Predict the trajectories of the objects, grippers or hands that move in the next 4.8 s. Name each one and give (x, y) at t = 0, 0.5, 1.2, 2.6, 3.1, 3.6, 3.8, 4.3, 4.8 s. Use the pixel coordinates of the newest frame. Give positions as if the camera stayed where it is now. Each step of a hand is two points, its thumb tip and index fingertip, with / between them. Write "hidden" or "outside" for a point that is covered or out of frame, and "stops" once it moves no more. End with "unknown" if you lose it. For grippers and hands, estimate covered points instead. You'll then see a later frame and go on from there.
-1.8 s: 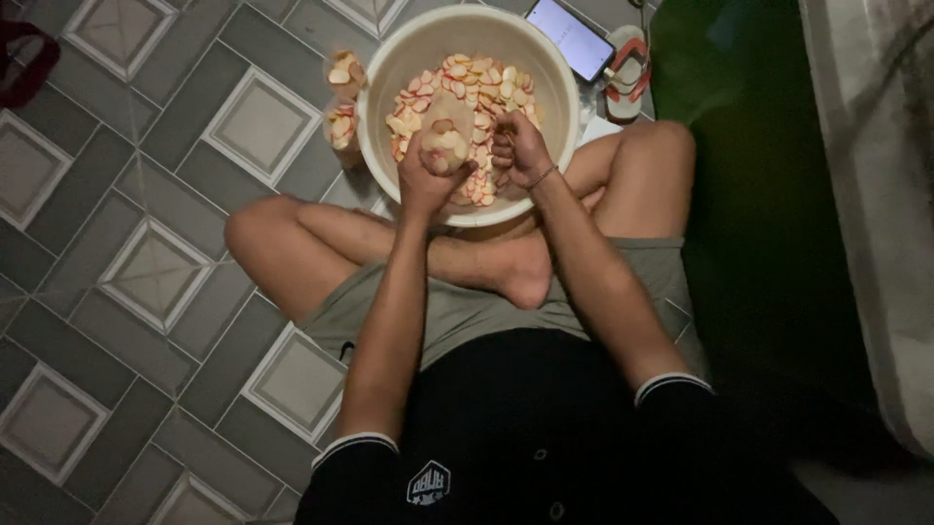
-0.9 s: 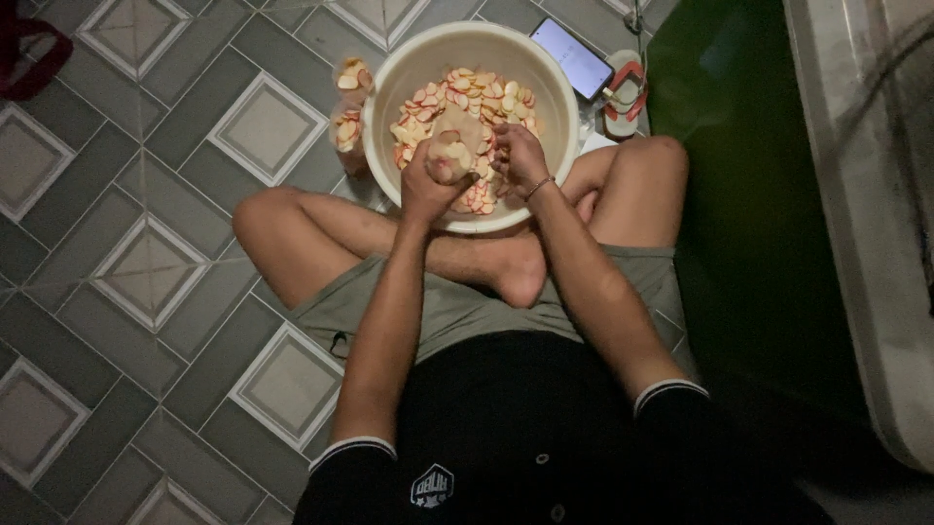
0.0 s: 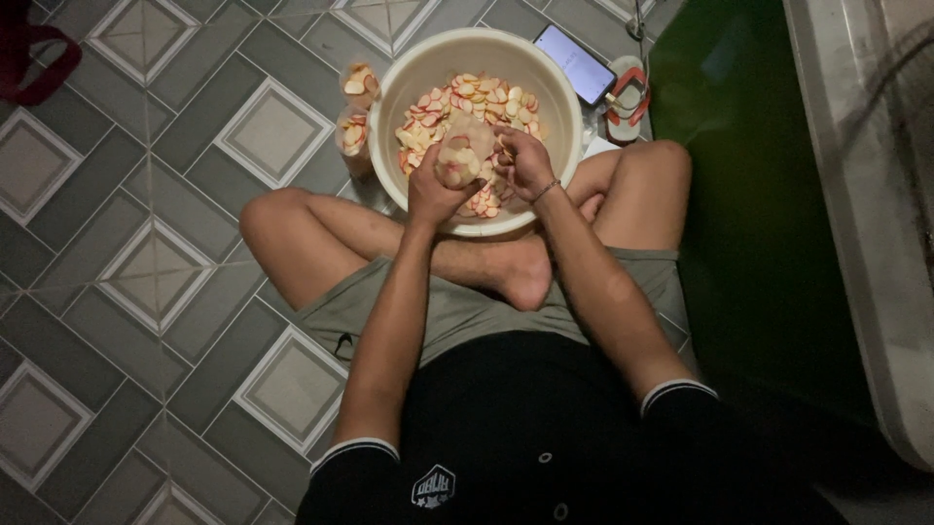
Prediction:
clear plastic bag of red-edged chips: (461, 157) (464, 157) (461, 162) (461, 160) (463, 162) (430, 150) (426, 148) (432, 150) (434, 155)
left hand: (484, 185)/(456, 150) (482, 185)/(454, 144) (484, 187)/(457, 149) (484, 186)/(455, 146) (485, 188)/(454, 147) (471, 175)/(434, 145) stops
right hand: (504, 137)/(495, 127) (502, 111)/(494, 111) (479, 125)/(466, 108) (490, 134)/(459, 108) (476, 136)/(453, 102) (470, 188)/(477, 148) (462, 210)/(469, 173) (463, 209)/(471, 193) (479, 197)/(481, 187)

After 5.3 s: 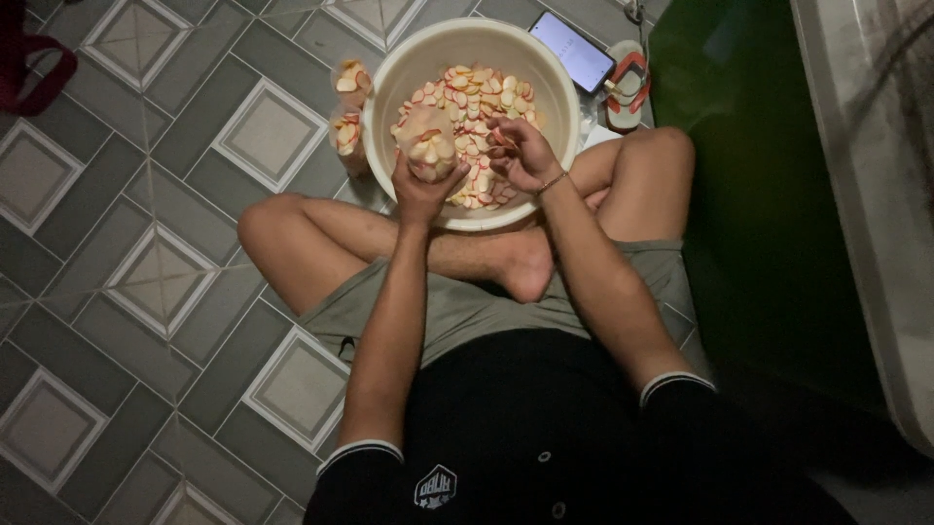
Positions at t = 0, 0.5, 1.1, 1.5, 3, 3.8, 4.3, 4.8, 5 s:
clear plastic bag of red-edged chips: (429, 147) (430, 147) (431, 148) (437, 146) (446, 154) stops
left hand: (467, 170)/(429, 140) (467, 171)/(429, 140) (468, 169)/(430, 138) (468, 172)/(434, 137) (476, 176)/(446, 142) stops
right hand: (501, 121)/(489, 121) (509, 118)/(502, 133) (507, 113)/(492, 109) (465, 113)/(447, 99) (462, 105)/(443, 111) (459, 104)/(428, 107) (454, 108)/(413, 98) stops

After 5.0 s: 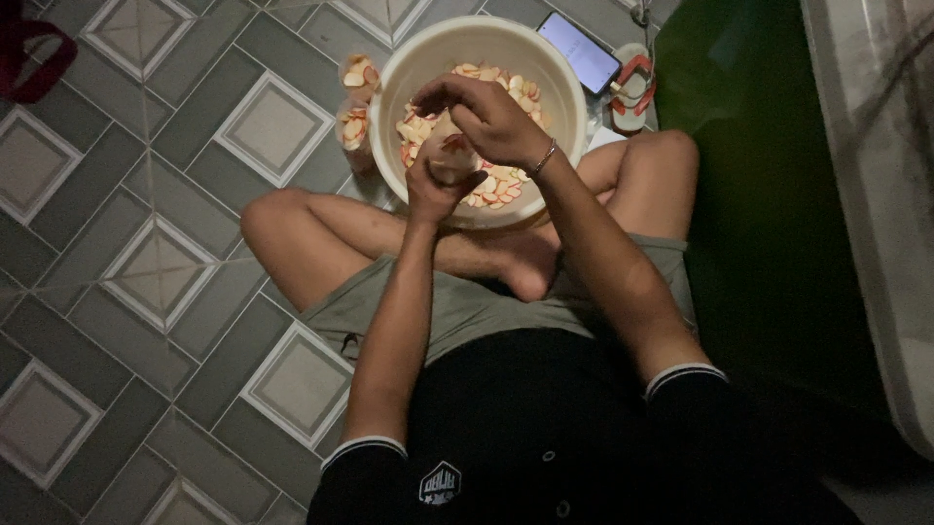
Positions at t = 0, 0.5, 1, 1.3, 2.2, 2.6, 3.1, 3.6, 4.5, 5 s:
clear plastic bag of red-edged chips: (452, 155) (452, 149) (466, 163) (459, 157) (485, 153) (471, 150) (480, 150) (483, 152) (437, 158) (428, 160)
left hand: (481, 176)/(454, 144) (480, 177)/(450, 143) (495, 184)/(464, 147) (496, 179)/(456, 149) (516, 179)/(477, 141) (513, 150)/(462, 130) (514, 154)/(477, 127) (517, 155)/(480, 130) (476, 175)/(430, 150) (463, 180)/(417, 152)
right hand: (462, 115)/(420, 103) (499, 109)/(488, 97) (518, 146)/(465, 118) (525, 134)/(480, 128) (504, 158)/(479, 159) (503, 161)/(483, 158) (533, 142)/(482, 137) (530, 139)/(484, 131) (471, 151)/(473, 146) (462, 213)/(461, 200)

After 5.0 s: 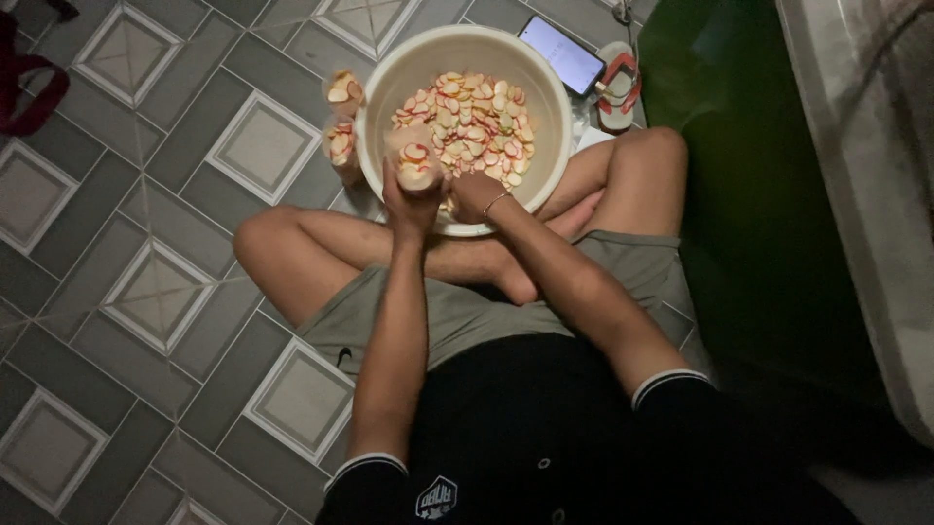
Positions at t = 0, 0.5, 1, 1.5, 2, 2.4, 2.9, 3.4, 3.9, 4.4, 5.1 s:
clear plastic bag of red-edged chips: (414, 160) (417, 167) (409, 162) (415, 162) (414, 166) (427, 161) (453, 168) stops
left hand: (452, 178)/(403, 153) (451, 182)/(408, 161) (454, 174)/(395, 154) (452, 179)/(406, 155) (455, 177)/(411, 159) (459, 187)/(435, 169) (482, 195)/(448, 158) (480, 194)/(443, 155) (479, 199)/(449, 159) stops
right hand: (456, 210)/(454, 197) (467, 206)/(463, 197) (470, 189)/(467, 183) (484, 127)/(477, 147) (490, 132)/(470, 145) (511, 94)/(485, 113) (459, 132)/(441, 138) (475, 108)/(449, 131) (453, 133)/(439, 126) (446, 121)/(453, 130) (442, 113)/(453, 119)

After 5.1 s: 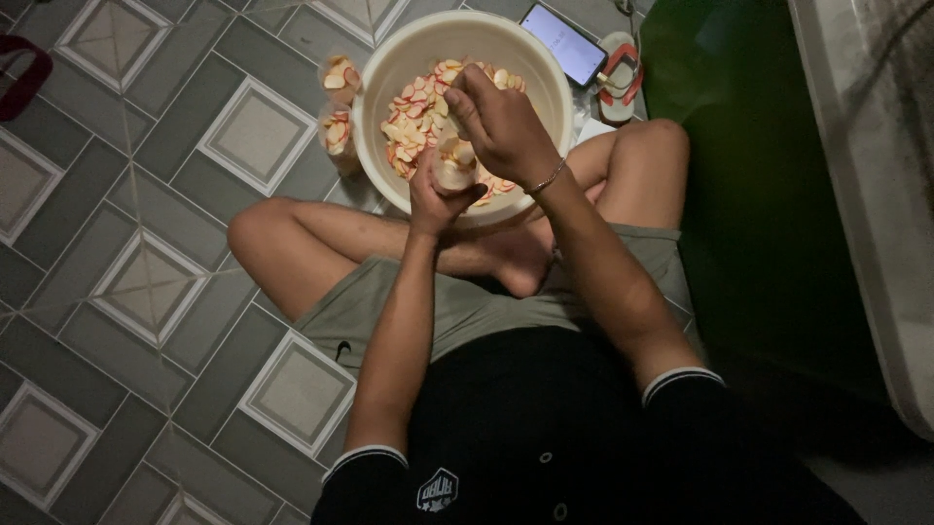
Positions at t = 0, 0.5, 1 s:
right hand: (450, 97)/(460, 104) (452, 102)/(457, 107) (472, 132)/(446, 120)

